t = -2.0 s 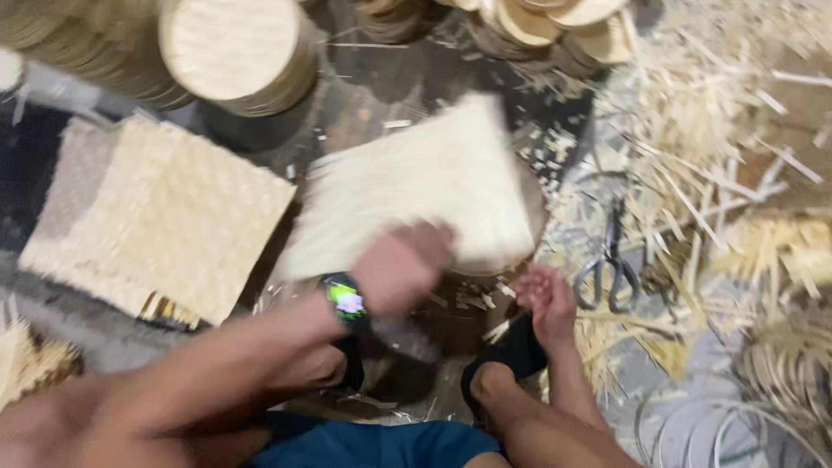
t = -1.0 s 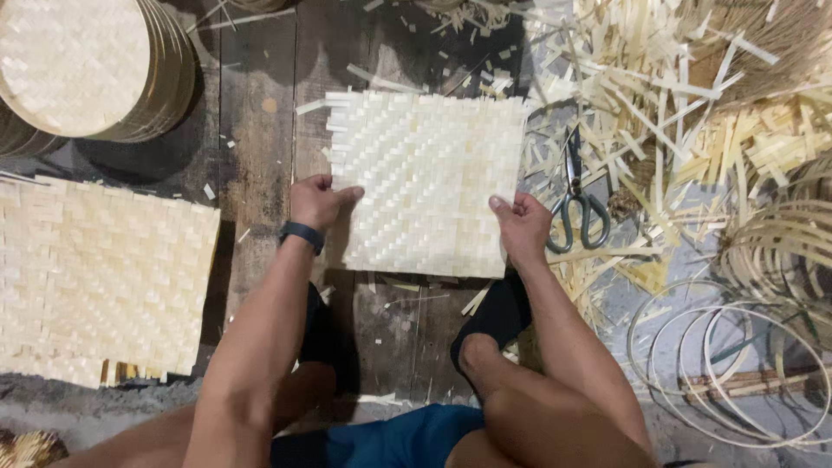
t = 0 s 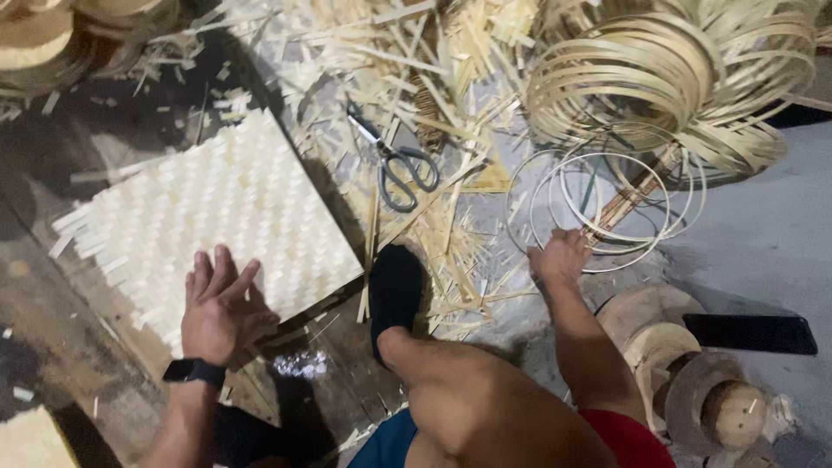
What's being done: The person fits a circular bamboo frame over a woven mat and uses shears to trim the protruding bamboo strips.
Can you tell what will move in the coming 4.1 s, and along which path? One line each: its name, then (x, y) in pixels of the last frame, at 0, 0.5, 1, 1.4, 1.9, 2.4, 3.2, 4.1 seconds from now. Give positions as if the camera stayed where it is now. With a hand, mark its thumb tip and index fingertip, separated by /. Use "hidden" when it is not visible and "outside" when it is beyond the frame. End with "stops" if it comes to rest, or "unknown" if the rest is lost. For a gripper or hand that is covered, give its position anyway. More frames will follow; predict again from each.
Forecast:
circular bamboo hoop: (554, 205) (567, 200) (222, 253) (196, 326) (131, 284) (156, 342) (146, 377) (159, 277)
left hand: (275, 322)/(257, 265) (267, 291)/(237, 246) (127, 234)/(161, 228) (114, 244)/(126, 270) (102, 288)/(130, 303) (238, 310)/(243, 306) (91, 273)/(105, 306) (124, 284)/(117, 281)
right hand: (531, 248)/(558, 232) (537, 249)/(531, 242) (385, 152)/(364, 165) (307, 172)/(332, 204) (339, 177)/(334, 213) (343, 146)/(307, 175) (261, 153)/(309, 183) (289, 198)/(294, 189)

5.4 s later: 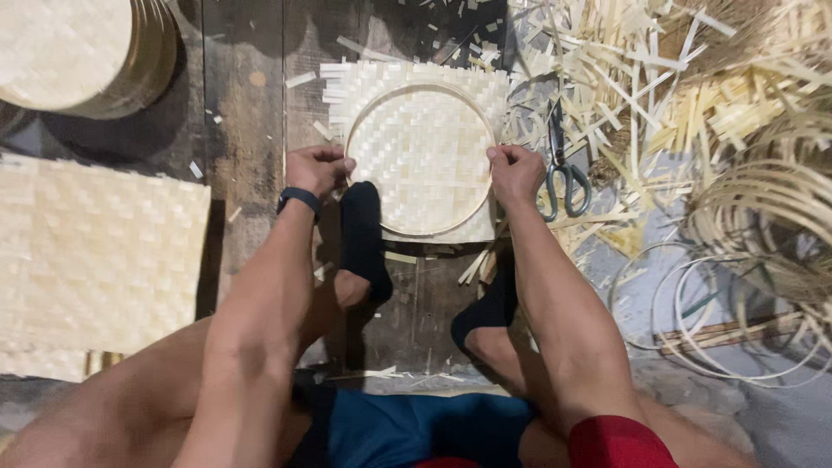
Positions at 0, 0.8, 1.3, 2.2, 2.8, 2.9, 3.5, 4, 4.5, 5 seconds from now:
woven bamboo mat: (419, 153) (426, 154) (427, 150) (430, 165) (418, 166) (421, 167) (420, 157) (412, 155) (431, 168) (424, 176)
circular bamboo hoop: (420, 159) (431, 170) (425, 160) (429, 169) (417, 169) (420, 169) (420, 158) (412, 157) (428, 171) (421, 179)
left hand: (352, 161)/(345, 156) (426, 91)/(428, 76) (433, 80)/(433, 73) (432, 79)/(421, 93) (386, 88)/(375, 115) (368, 83)/(369, 110) (324, 144)/(321, 156) (340, 117)/(341, 130) (352, 141)/(355, 143) (428, 199)/(418, 179)
right hand: (492, 151)/(498, 151) (382, 232)/(391, 182) (443, 127)/(445, 124) (483, 99)/(477, 121) (476, 105)/(474, 124) (488, 111)/(485, 122) (586, 189)/(589, 185) (486, 161)/(484, 175) (513, 168)/(498, 166) (451, 171)/(452, 139)

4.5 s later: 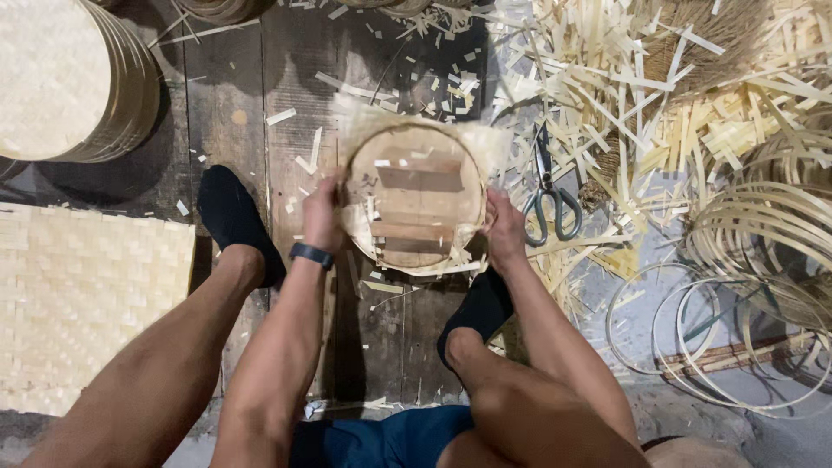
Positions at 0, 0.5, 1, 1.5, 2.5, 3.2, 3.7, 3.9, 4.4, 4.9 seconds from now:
woven bamboo mat: (416, 192) (408, 202) (419, 197) (413, 213) (399, 214) (413, 206) (414, 205) stops
circular bamboo hoop: (413, 195) (405, 204) (419, 203) (411, 212) (399, 214) (411, 203) (413, 202) (414, 203) stops
metal shears: (549, 189) (549, 189) (549, 189) (548, 189) (458, 205) (491, 234) (502, 211) (498, 200) (495, 187) (498, 178)
round wooden mold with two cleats: (413, 196) (405, 205) (419, 202) (411, 211) (400, 214) (412, 203) (414, 202) (416, 202) stops
left hand: (333, 172)/(338, 172) (413, 226)/(402, 205) (396, 227)/(374, 177) (418, 220)/(413, 175) (433, 239)/(428, 198) (447, 226)/(437, 178) (445, 233)/(441, 179) (446, 236)/(446, 179) (435, 242)/(450, 190) (433, 238)/(456, 208)
right hand: (498, 189)/(484, 186) (434, 196)/(433, 163) (443, 200)/(437, 162) (527, 208)/(545, 197) (449, 232)/(461, 240) (492, 252)/(511, 259) (510, 226)/(523, 226) (507, 216)/(531, 204) (502, 203)/(520, 190) (507, 200)/(522, 177)

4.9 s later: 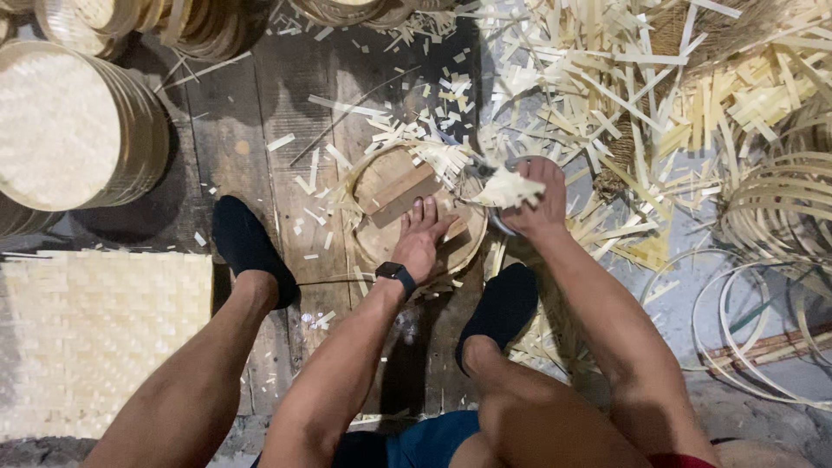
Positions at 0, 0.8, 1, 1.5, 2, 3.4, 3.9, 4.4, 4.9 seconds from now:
woven bamboo mat: (416, 212) (412, 220) (411, 218) (418, 226) (410, 228) hidden hidden hidden hidden
circular bamboo hoop: (417, 212) (413, 220) (412, 220) (418, 228) (411, 228) stops
metal shears: (497, 179) (496, 189) (488, 183) (484, 185) (486, 189) (509, 208) (492, 199) (502, 200) (499, 197)
round wooden mold with two cleats: (417, 212) (413, 220) (412, 220) (418, 228) (411, 228) stops
left hand: (432, 248)/(452, 215) (416, 268)/(435, 253) (423, 266)/(427, 255) (463, 219)/(402, 190) (461, 246)/(415, 193) (438, 270)/(428, 207) (430, 268)/(436, 214) (427, 268)/(448, 231) (429, 280)/(448, 257)
right hand: (505, 203)/(519, 177) (525, 180)/(530, 176) (519, 191)/(524, 195) (530, 206)/(528, 202) (515, 200)/(526, 200) (518, 216)/(535, 192) (516, 218)/(522, 201) (522, 194)/(526, 189) (521, 198)/(530, 189)

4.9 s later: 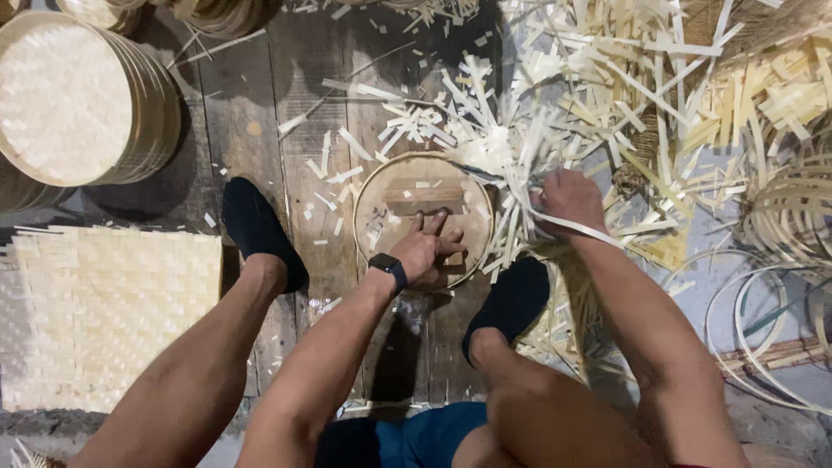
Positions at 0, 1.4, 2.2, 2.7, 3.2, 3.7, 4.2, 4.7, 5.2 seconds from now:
metal shears: (517, 191) (500, 189) (490, 186) (509, 197) (579, 167) stops
left hand: (442, 273)/(463, 250) (459, 226)/(405, 184) (458, 245)/(424, 186) (456, 256)/(439, 190) (407, 157)/(401, 151) (450, 169)/(439, 166) (369, 215)/(362, 211) (365, 228)/(374, 232) (395, 258)/(402, 255)
right hand: (540, 193)/(550, 185) (518, 198)/(529, 192) (507, 197)/(527, 181) (525, 199)/(536, 200) (557, 205)/(588, 185) (491, 222)/(498, 223) (488, 239)/(493, 241) (488, 235)/(488, 246) (479, 240)/(478, 242)

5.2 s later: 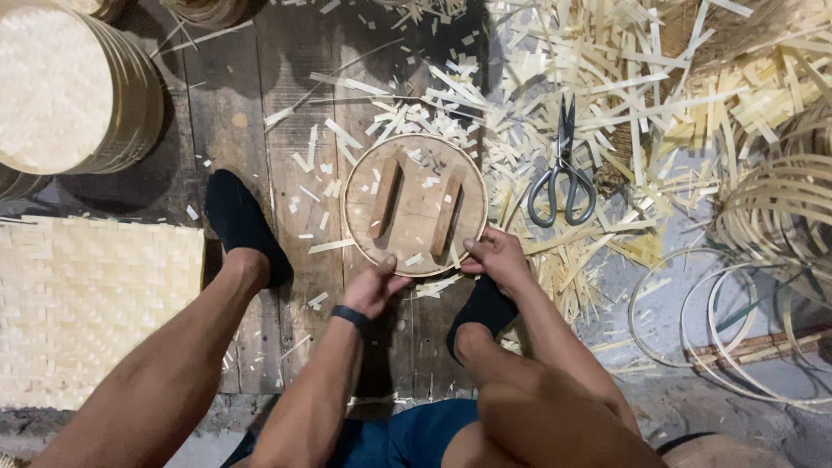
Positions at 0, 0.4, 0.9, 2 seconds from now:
circular bamboo hoop: (415, 205) (411, 197) (448, 168) (373, 192)
round wooden mold with two cleats: (415, 205) (411, 197) (451, 185) (434, 201)
left hand: (384, 255)/(390, 252) (383, 250)/(375, 238) (413, 200)/(410, 163) (284, 142)/(292, 147)
right hand: (468, 238)/(467, 240) (472, 223)/(479, 218) (450, 200)/(446, 184) (484, 214)/(455, 207)

